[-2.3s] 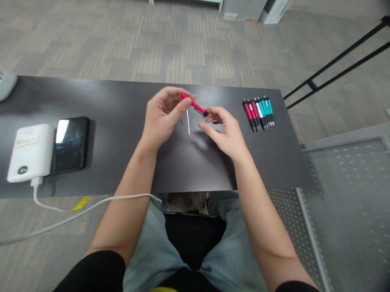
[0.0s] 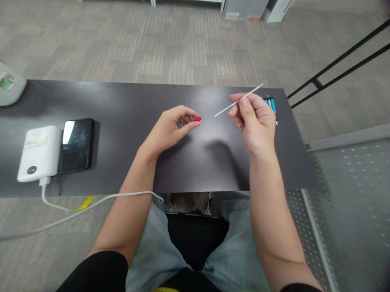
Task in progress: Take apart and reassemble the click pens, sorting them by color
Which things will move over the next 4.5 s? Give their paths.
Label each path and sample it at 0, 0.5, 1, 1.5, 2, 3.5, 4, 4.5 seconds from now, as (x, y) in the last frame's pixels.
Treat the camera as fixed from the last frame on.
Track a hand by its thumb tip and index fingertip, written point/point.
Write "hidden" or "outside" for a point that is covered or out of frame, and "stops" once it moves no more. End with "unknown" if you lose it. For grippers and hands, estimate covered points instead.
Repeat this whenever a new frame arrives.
pink click pen barrel: (196, 120) (198, 120) (198, 119) (197, 119) (174, 106) (173, 123) stops
white ink refill: (239, 101) (211, 112) (211, 111) (209, 110) (182, 89) (181, 117) stops
small pen spring: (183, 122) (183, 122) (183, 122) (183, 122) (183, 122) (193, 111) stops
left hand: (199, 124)/(197, 122) (204, 125)/(200, 123) (208, 123)/(200, 122) (211, 125)/(199, 122) (184, 107)/(177, 106) (177, 127)/(179, 124) stops
right hand: (238, 91)/(225, 101) (204, 113)/(201, 118) (201, 111)/(198, 113) (201, 113)/(195, 108) (189, 125)/(188, 121) (192, 107)/(196, 108) (192, 107)/(197, 108) (188, 109)/(196, 109)

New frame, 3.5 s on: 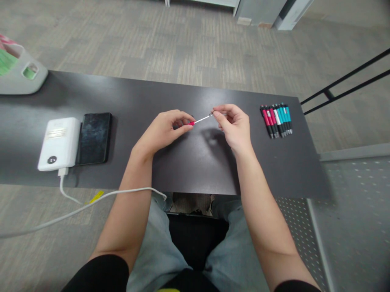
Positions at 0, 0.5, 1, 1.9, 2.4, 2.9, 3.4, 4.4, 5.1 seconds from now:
pink click pen barrel: (190, 124) (189, 124) (190, 123) (180, 116) (180, 116) (173, 114) (194, 126) (204, 129) (206, 128)
white ink refill: (201, 119) (201, 120) (201, 119) (190, 109) (189, 109) (182, 106) (206, 122) (217, 125) hidden
small pen spring: (211, 114) (211, 114) (211, 114) (197, 104) (196, 104) (188, 100) (213, 118) (224, 122) hidden
black pen grip section: (189, 122) (189, 122) (189, 122) (189, 122) (189, 122) (189, 123) (235, 119) (238, 119) (223, 125)
left hand: (194, 128)/(194, 125) (193, 128)/(194, 125) (192, 127)/(194, 125) (182, 119)/(185, 115) (182, 119)/(183, 116) (179, 117)/(177, 115) (198, 129)/(198, 127) (209, 132)/(209, 131) (213, 132)/(209, 129)
right hand: (210, 109)/(212, 110) (210, 110)/(213, 111) (208, 111)/(212, 112) (194, 129)/(187, 113) (191, 130)/(187, 114) (185, 129)/(186, 118) (234, 116)/(240, 114) (236, 113)/(242, 115) (220, 124)/(225, 120)

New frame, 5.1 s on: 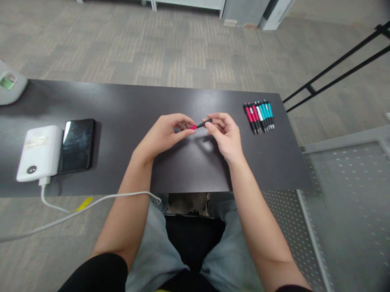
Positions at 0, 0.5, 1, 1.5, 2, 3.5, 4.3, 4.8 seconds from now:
pink click pen barrel: (190, 128) (188, 128) (186, 129) (187, 129) (187, 129) (190, 128) (144, 115) (166, 125)
black pen grip section: (204, 124) (202, 126) (202, 129) (200, 129) (200, 129) (199, 128) (140, 109) (163, 122)
silver pen tip cone: hidden hidden hidden hidden hidden hidden (170, 121) (195, 120)
left hand: (196, 131)/(194, 129) (199, 131)/(194, 130) (196, 132)/(194, 131) (195, 132)/(194, 132) (198, 133)/(194, 133) (194, 129)/(194, 132) (150, 118)/(152, 117) (171, 127)/(173, 127)
right hand: (201, 123)/(209, 119) (200, 126)/(210, 125) (203, 120)/(211, 135) (197, 127)/(210, 136) (196, 131)/(207, 135) (199, 125)/(205, 133) (173, 123)/(170, 122) (192, 123)/(203, 121)

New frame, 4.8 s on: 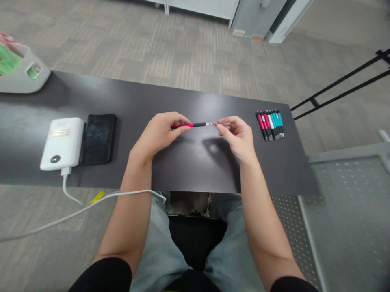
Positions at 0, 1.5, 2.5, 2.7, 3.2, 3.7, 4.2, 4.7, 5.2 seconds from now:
pink click pen barrel: (185, 126) (202, 129) (208, 129) (208, 129) (206, 129) (245, 119) (257, 123) (257, 123) (260, 125)
black pen grip section: (199, 124) (216, 129) (220, 129) (219, 129) (216, 129) (257, 125) hidden hidden hidden
silver pen tip cone: (215, 123) (224, 129) hidden hidden hidden hidden hidden hidden hidden
left hand: (189, 128)/(190, 129) (209, 131)/(206, 132) (210, 131)/(210, 134) (210, 131)/(208, 133) (207, 129)/(205, 130) (206, 129)/(205, 117) (213, 134)/(208, 130) (213, 134)/(207, 130) (208, 134)/(206, 132)
right hand: (213, 126)/(219, 125) (221, 124)/(224, 135) (223, 121)/(228, 133) (222, 121)/(227, 134) (218, 122)/(225, 135) (251, 128)/(256, 130) (260, 135)/(263, 134) (257, 134)/(264, 134) unknown

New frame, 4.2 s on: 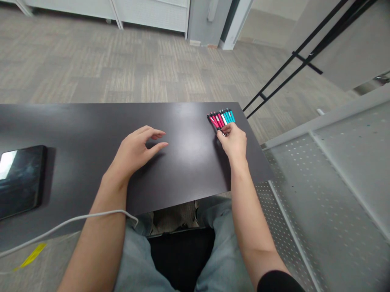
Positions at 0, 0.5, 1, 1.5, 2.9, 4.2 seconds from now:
left hand: (169, 143)/(166, 140) (169, 144)/(165, 140) (165, 144)/(164, 142) (163, 138)/(163, 135) (142, 169)/(138, 151) (138, 169)/(134, 149)

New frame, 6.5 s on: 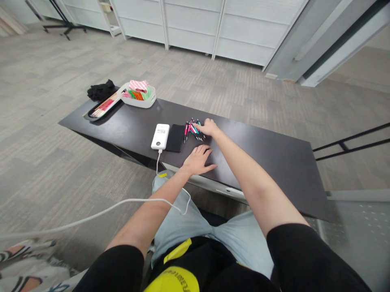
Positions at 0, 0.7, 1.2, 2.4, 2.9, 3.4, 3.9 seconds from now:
teal click pen: hidden hidden hidden hidden hidden (231, 143) (243, 151)
left hand: (216, 166)/(214, 153) (214, 166)/(210, 154) (216, 165)/(213, 153) (216, 165)/(215, 153) (216, 164)/(215, 153) (211, 162)/(213, 153) (206, 157)/(208, 149)
right hand: (193, 126)/(205, 123) (181, 134)/(194, 125) (192, 126)/(193, 120) unknown

